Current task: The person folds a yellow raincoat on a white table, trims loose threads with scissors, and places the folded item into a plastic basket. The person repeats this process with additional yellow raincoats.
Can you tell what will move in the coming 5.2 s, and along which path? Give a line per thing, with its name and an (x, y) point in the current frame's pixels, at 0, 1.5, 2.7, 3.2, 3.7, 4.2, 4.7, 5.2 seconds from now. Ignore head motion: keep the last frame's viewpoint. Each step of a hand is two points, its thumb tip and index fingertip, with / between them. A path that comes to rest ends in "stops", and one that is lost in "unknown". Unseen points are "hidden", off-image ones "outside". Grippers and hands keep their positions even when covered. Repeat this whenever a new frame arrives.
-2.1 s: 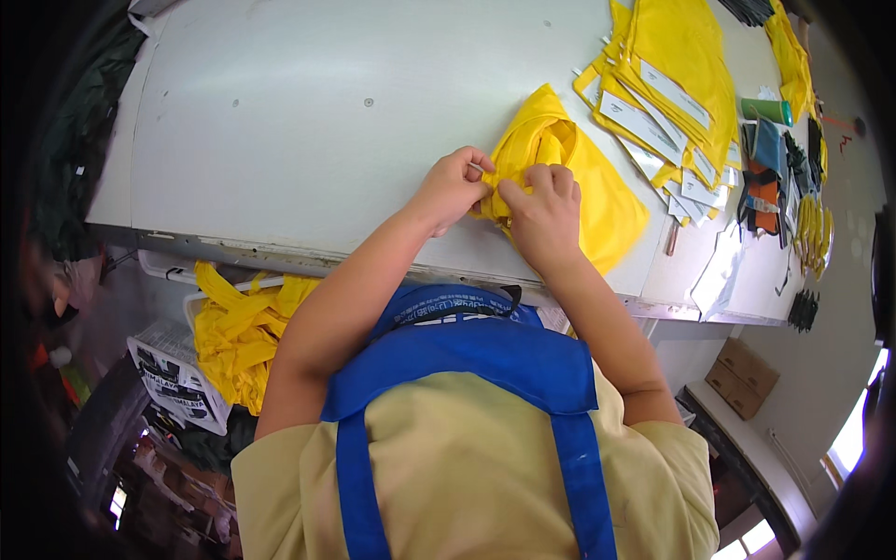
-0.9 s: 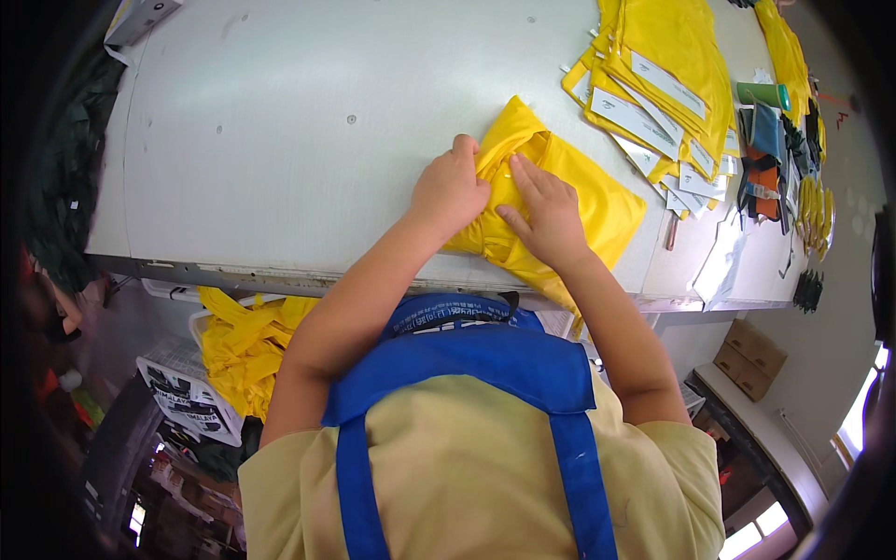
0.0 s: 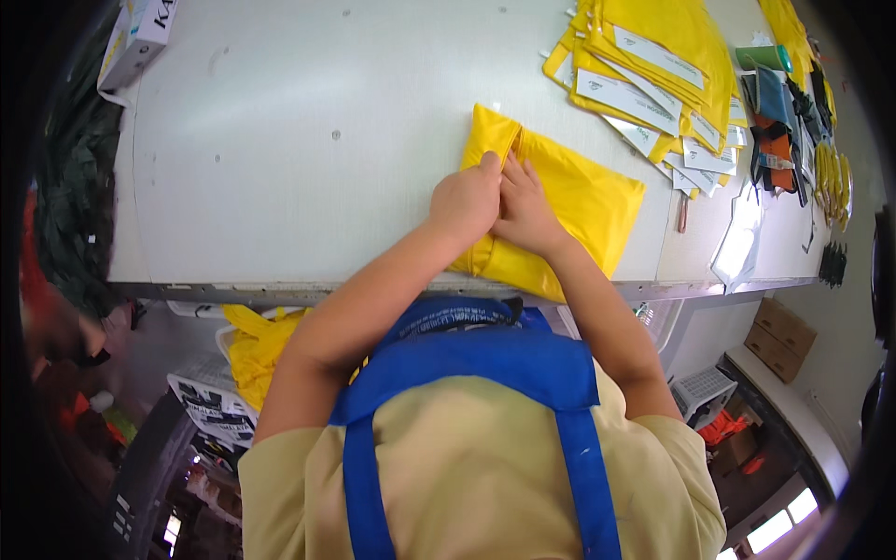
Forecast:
yellow raincoat pouch with printed front: (549, 204) (563, 181) (549, 213) (566, 233) (637, 381) (639, 315) hidden hidden
left hand: (495, 183)/(487, 180) (520, 172)/(517, 168) (517, 250)/(520, 203) (574, 314)/(578, 264) (601, 380)/(620, 357) (574, 328)/(575, 305) (431, 331)/(419, 318) (348, 327)/(329, 341)
right hand: (480, 227)/(482, 178) (517, 237)/(519, 231) (526, 162)/(533, 152) (558, 345)/(624, 303) (665, 425)/(671, 414) (672, 338)/(675, 343) (558, 329)/(556, 309) (432, 295)/(417, 275)

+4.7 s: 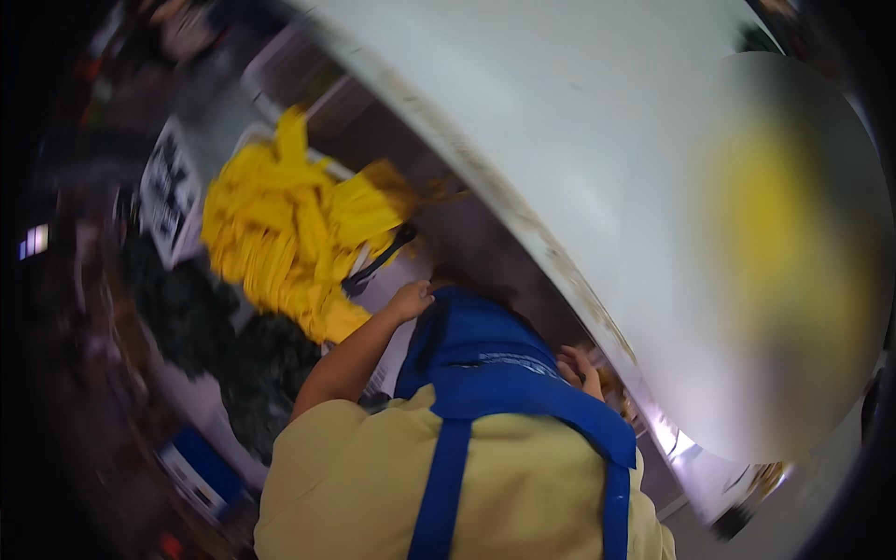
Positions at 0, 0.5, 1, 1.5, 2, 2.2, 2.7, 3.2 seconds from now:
yellow hooded raincoat: hidden (317, 242) (310, 252) (202, 264) (593, 288) (710, 294) (714, 322) (715, 321)
left hand: (432, 302)/(429, 285) (344, 254)/(317, 250) (289, 247)/(295, 246) (143, 291)/(151, 268) unknown
right hand: (559, 367)/(565, 351) (517, 239)/(521, 213) (523, 217)/(524, 184) (479, 244)/(488, 206) (540, 424)/(547, 417) (539, 434)/(538, 431) (590, 422)/(581, 407) (591, 420)/(586, 415)

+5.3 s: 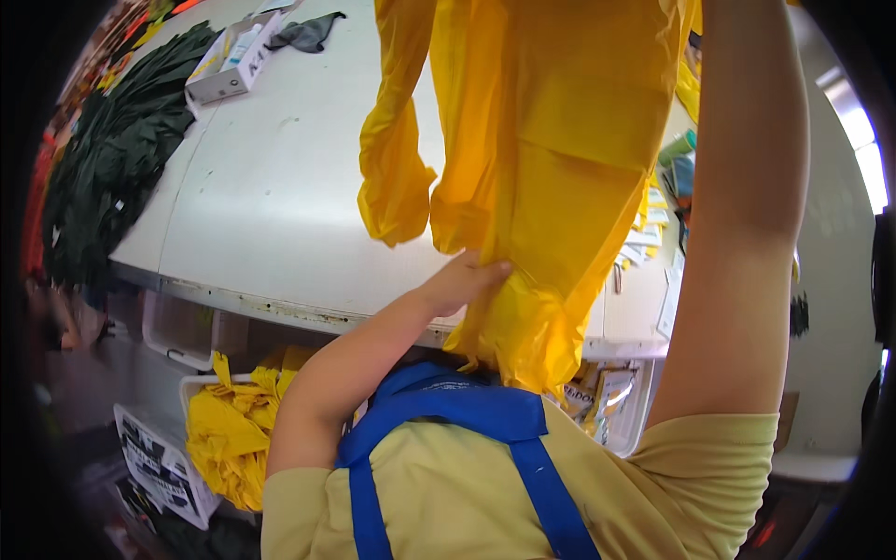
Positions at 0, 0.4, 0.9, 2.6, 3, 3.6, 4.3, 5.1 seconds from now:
yellow hooded raincoat: (546, 154) (429, 172) (456, 190) (320, 132) (378, 129) (388, 127) (388, 160) (374, 153)
left hand: (508, 276)/(512, 254) (404, 190)/(391, 194) (446, 188)/(435, 162) (101, 205)/(102, 191) outside (249, 148)/(240, 153) (377, 202)/(376, 174) (366, 259)/(392, 251)

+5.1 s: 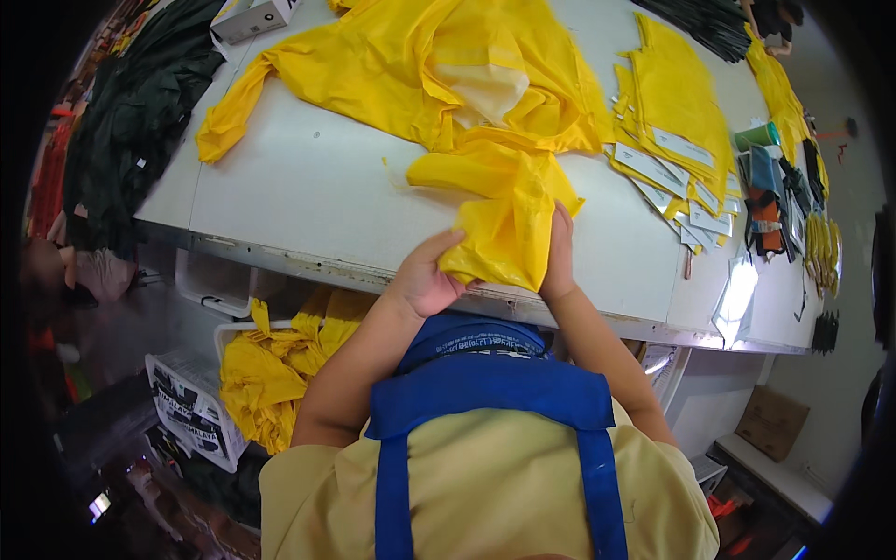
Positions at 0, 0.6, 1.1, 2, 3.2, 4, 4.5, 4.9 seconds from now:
yellow hooded raincoat: (462, 98) (468, 100) (507, 110) (562, 110) (545, 112) (503, 123) stops
small thread scissors: (687, 263) (687, 263) (687, 263) (687, 259) (640, 255) (664, 257) stops
left hand: (450, 227)/(480, 218) (454, 248)/(484, 195) (540, 253)/(545, 204) (623, 255)/(609, 202) (614, 255)/(611, 210) (565, 238)/(558, 200) (547, 240)/(541, 199) (535, 247)/(525, 202)
right hand: (517, 239)/(529, 204) (567, 240)/(597, 194) (582, 264)/(628, 210) (683, 266)/(691, 264) (645, 256)/(660, 242) (584, 241)/(580, 220) (563, 258)/(550, 242) (573, 276)/(594, 230)

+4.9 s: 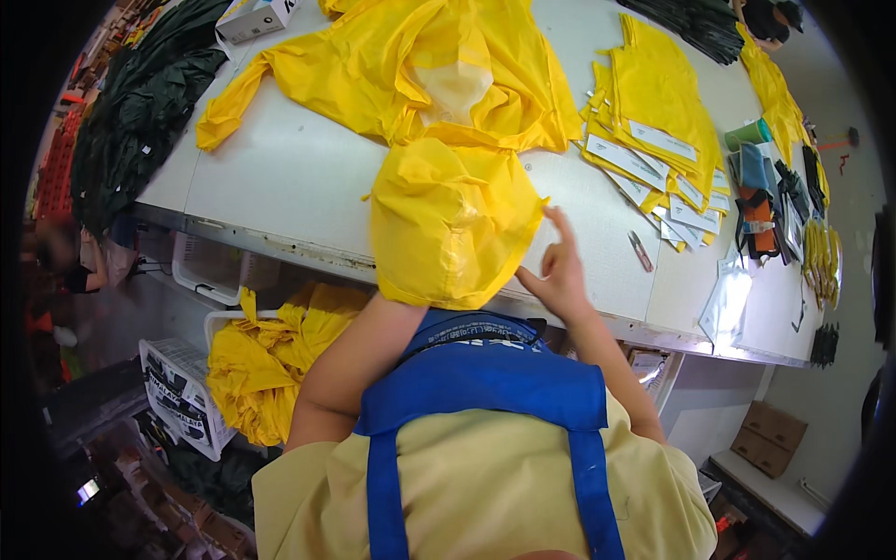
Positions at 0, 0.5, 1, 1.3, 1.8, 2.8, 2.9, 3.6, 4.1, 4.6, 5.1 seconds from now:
yellow hooded raincoat: (448, 101) (458, 116) (462, 128) (465, 132) (466, 137) (452, 132) (449, 131) (439, 127) (440, 132) (448, 144) (445, 149)
small thread scissors: (640, 251) (640, 251) (640, 251) (640, 251) (652, 231) (447, 174) (424, 166) (444, 149) (532, 162) (630, 229) (630, 229)
left hand: (478, 223)/(469, 179) (410, 250)/(411, 230) (405, 241)/(408, 230) (401, 196)/(395, 185) (390, 190)/(386, 170) (387, 149)/(383, 157) (392, 149)/(386, 154) (338, 216)/(364, 231) (363, 199)/(358, 195) (375, 261)/(369, 248) (353, 250)/(353, 240)
right hand: (529, 259)/(550, 212) (587, 239)/(583, 231) (528, 268)/(532, 229) (574, 276)/(578, 257) (645, 244)/(646, 240) (456, 186)/(465, 175) (433, 179)/(447, 173) (450, 161)/(457, 158) (539, 173)/(537, 166) (509, 308)/(504, 284) (492, 311)/(488, 301)

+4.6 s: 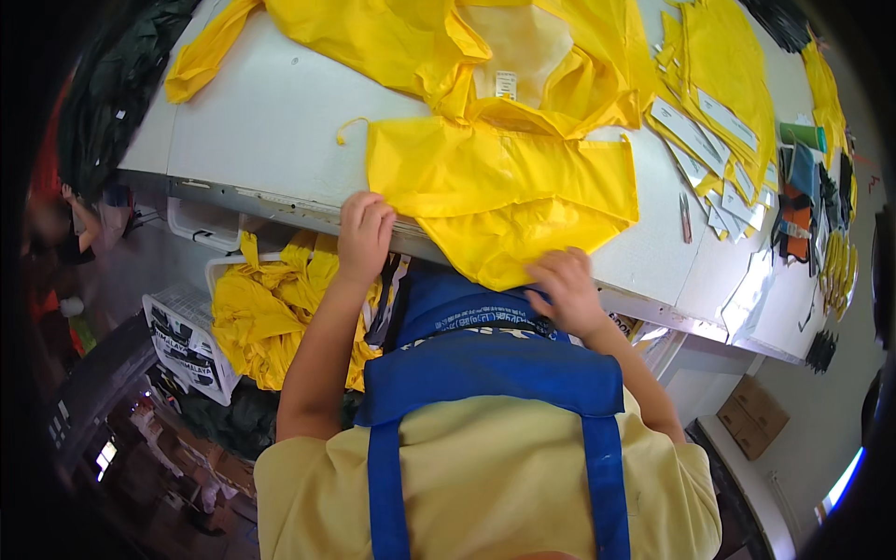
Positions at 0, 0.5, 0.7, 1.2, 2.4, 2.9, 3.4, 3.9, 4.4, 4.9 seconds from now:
yellow hooded raincoat: (490, 84) (486, 91) (490, 85) (483, 72) (495, 77) (496, 83) (495, 81) (490, 78) (488, 74) (488, 60)
small thread scissors: (685, 217) (685, 217) (685, 217) (685, 217) (684, 207) (572, 152) (544, 146) (638, 202) (662, 223) (662, 223)
left hand: (393, 221)/(386, 208) (366, 207)/(366, 195) (375, 202)/(361, 193) (506, 218)/(520, 184) (522, 154)/(512, 136) (525, 153)/(515, 150) (522, 157)/(516, 158) (502, 144)/(501, 135) (500, 181)/(511, 150) (499, 192)/(504, 172)
right hand: (545, 283)/(544, 259) (527, 288)/(523, 275) (484, 261)/(489, 210) (561, 224)/(591, 196) (667, 211)/(689, 200) (575, 170)/(573, 154) (550, 153)/(555, 155) (621, 211)/(643, 191) (541, 277)/(530, 260) (518, 211)/(528, 204)

